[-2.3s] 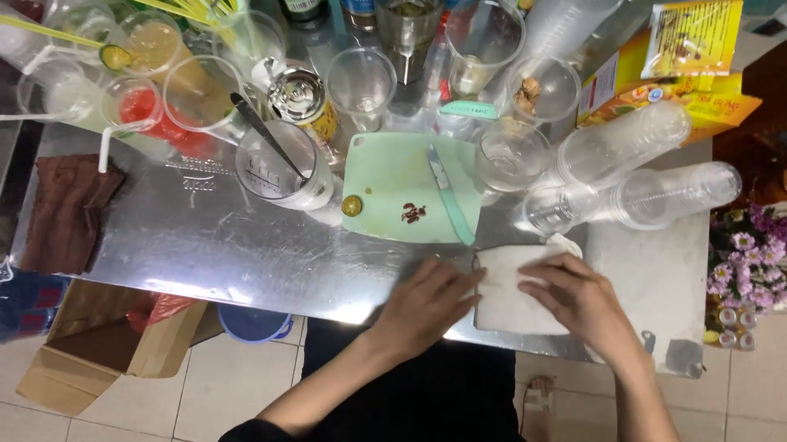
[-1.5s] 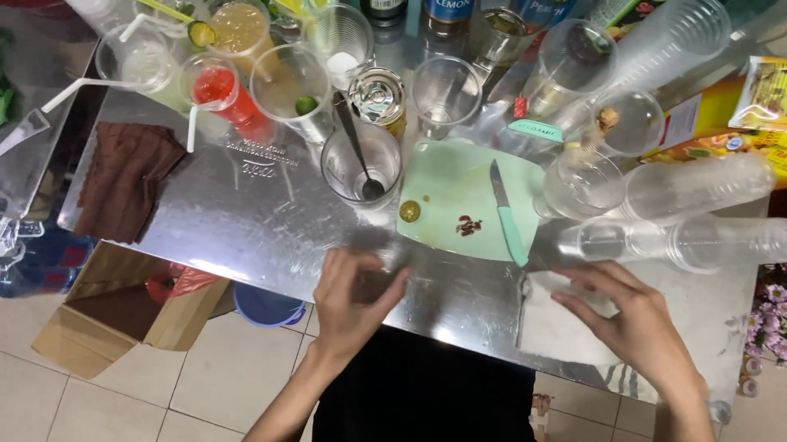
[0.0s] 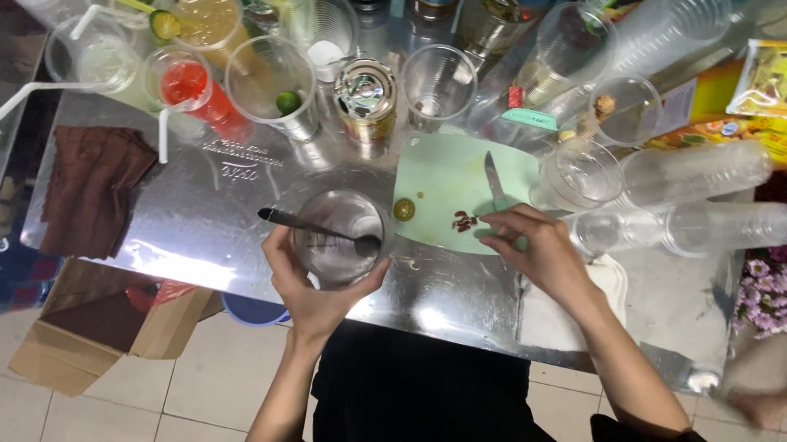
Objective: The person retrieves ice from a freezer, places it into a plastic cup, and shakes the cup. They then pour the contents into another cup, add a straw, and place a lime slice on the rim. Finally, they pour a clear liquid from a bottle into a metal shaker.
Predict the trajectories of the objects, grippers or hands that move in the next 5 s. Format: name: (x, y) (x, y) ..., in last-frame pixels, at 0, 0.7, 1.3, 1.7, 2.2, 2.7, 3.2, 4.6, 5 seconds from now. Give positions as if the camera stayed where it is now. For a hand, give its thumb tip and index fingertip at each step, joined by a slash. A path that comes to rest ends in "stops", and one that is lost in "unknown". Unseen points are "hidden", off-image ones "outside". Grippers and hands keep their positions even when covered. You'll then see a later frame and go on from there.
clear plastic measuring shaker cup: (339, 237) (366, 267) (335, 241) (326, 209) (327, 208) (331, 210) (331, 210) (314, 219) (316, 219)
long dark metal spoon: (320, 230) (348, 255) (318, 225) (311, 199) (314, 199) (314, 201) (314, 201) (293, 207) (294, 208)
clear plastic cup with a tea bag: (567, 55) (567, 55) (567, 55) (567, 55) (567, 55) (601, 26) (523, 200) (362, 114) (361, 109)
left hand: (380, 267)/(292, 222) (402, 298)/(322, 247) (375, 267)/(285, 224) (368, 239)/(278, 195) (370, 231)/(278, 191) (363, 261)/(230, 229) (389, 318)/(332, 345) (364, 235)/(286, 178) (363, 234)/(284, 179)
right hand: (484, 245)/(478, 221) (483, 219)/(476, 210) (496, 207)/(494, 197) (533, 193)/(546, 175) (536, 86)/outside (572, 35)/outside (493, 285)/(570, 167) (347, 201)/(312, 158) (348, 193)/(301, 165)

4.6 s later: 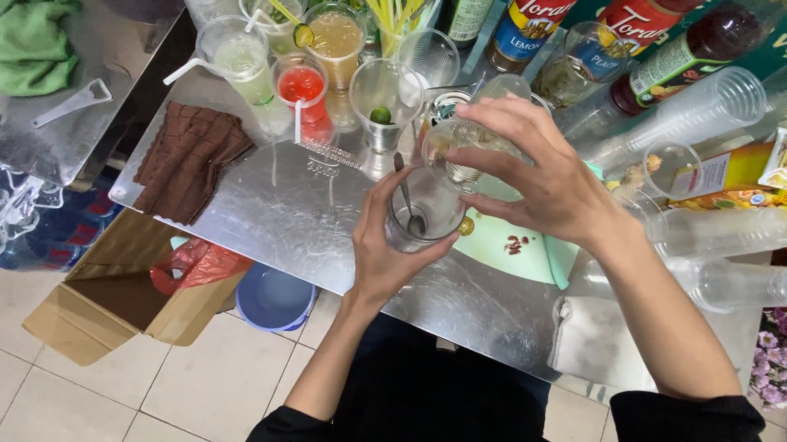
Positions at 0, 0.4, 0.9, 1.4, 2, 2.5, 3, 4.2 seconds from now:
clear plastic cup with a tea bag: (477, 130) (481, 126) (485, 112) (481, 113) (477, 114) (490, 102) (487, 114) (454, 156)
right hand: (456, 198)/(449, 155) (460, 191)/(446, 157) (463, 178)/(441, 158) (461, 176)/(432, 162) (456, 177)/(415, 186) (468, 170)/(399, 195) (436, 190)/(401, 207) (437, 217)/(392, 228)

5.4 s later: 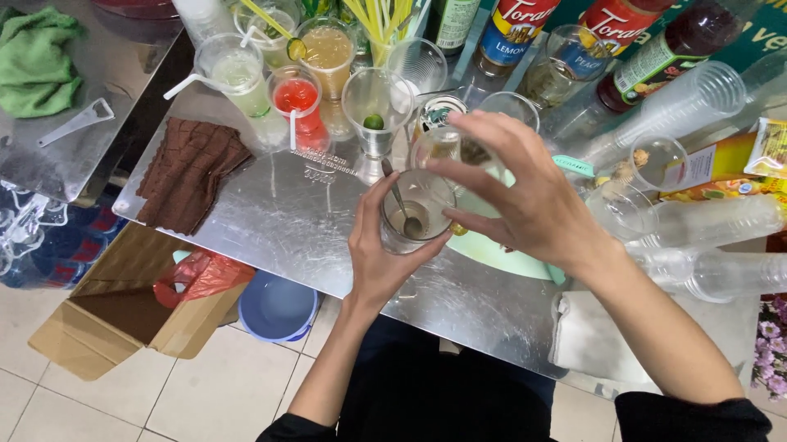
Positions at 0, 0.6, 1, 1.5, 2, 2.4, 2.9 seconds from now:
clear plastic cup with a tea bag: (470, 153) (698, 108) (639, 100) (632, 105) (626, 112) hidden hidden
left hand: (447, 233)/(394, 175) (446, 235)/(396, 178) (444, 258)/(383, 193) (428, 262)/(371, 201) (441, 247)/(366, 182) (444, 242)/(363, 181) (445, 241)/(358, 177)
right hand: (444, 208)/(435, 161) (684, 119)/(771, 51) (607, 122)/(659, 54) (603, 119)/(653, 70) (602, 104)/(654, 83) (535, 96)/(612, 31) (564, 174)/(572, 160)

